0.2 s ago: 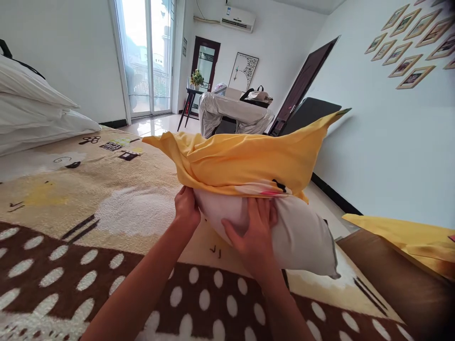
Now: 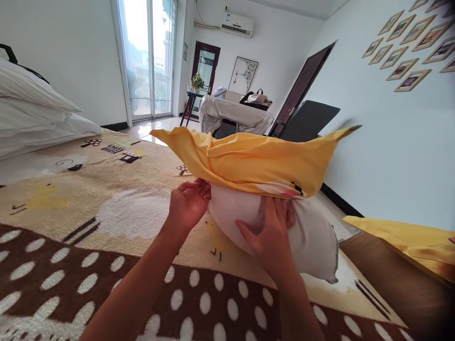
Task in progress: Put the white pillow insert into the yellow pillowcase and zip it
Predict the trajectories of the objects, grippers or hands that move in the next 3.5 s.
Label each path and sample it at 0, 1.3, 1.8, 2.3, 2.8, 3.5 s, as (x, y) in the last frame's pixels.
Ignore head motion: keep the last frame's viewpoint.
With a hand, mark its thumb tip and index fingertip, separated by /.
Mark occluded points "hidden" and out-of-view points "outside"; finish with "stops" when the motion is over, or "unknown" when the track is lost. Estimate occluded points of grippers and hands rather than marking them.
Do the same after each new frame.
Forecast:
white pillow insert: (270, 225) (279, 241) (281, 239) (303, 256) (284, 245) (270, 236)
yellow pillowcase: (249, 163) (223, 175) (231, 175) (210, 215) (194, 205) (221, 170)
left hand: (197, 185)/(200, 182) (261, 220)/(254, 219) (259, 214)/(256, 222) (315, 289)/(356, 312) (309, 286)/(315, 276) (240, 201)/(246, 210)
right hand: (240, 216)/(259, 190) (306, 223)/(296, 211) (312, 221)/(309, 211) (289, 243)/(286, 233) unknown

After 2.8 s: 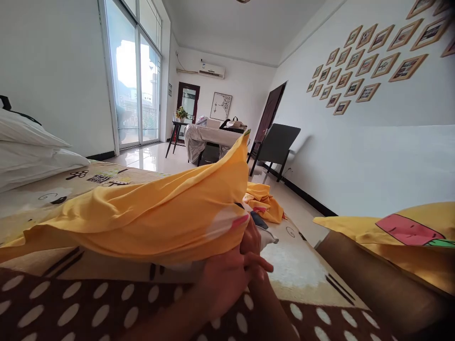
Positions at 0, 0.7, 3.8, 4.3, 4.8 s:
white pillow insert: (239, 239) (238, 239) (207, 260) (224, 338) (230, 328)
yellow pillowcase: (167, 213) (197, 189) (260, 197) (269, 248) (264, 247)
left hand: (243, 257)/(247, 251) (210, 211)/(216, 218) (147, 297)/(179, 228) (136, 335)/(155, 330) (199, 274)/(199, 275)

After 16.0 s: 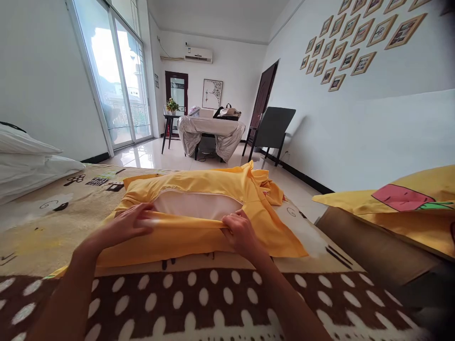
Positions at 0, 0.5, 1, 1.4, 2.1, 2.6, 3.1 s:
white pillow insert: (197, 205) (180, 201) (186, 203) (196, 206) (214, 210) hidden hidden
yellow pillowcase: (199, 225) (183, 232) (194, 239) (188, 249) (190, 248) (187, 244) (199, 184)
left hand: (153, 228)/(154, 210) (120, 213)/(118, 211) (110, 224)/(113, 210) (132, 211)/(118, 211) (129, 213)/(130, 213) (111, 198)/(115, 193) unknown
right hand: (221, 224)/(225, 232) (229, 221)/(228, 228) (246, 215)/(261, 220) (250, 214)/(257, 221) (251, 213)/(247, 203) (270, 197)/(268, 208) (258, 215)/(264, 232)

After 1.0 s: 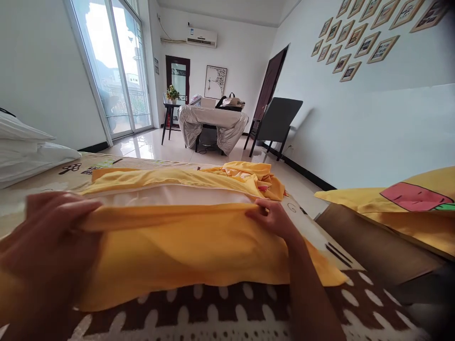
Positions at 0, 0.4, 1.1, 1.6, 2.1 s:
white pillow insert: (181, 196) (193, 199) (212, 204) hidden hidden
yellow pillowcase: (188, 235) (182, 244) (185, 242) (181, 240) (197, 176)
left hand: (95, 218)/(99, 202) (125, 203)/(111, 203) (122, 204)/(123, 205) (99, 189)/(104, 184) unknown
right hand: (246, 210)/(262, 216) (251, 209)/(257, 217) (251, 208)/(247, 198) (273, 192)/(270, 204) (259, 211)/(264, 228)

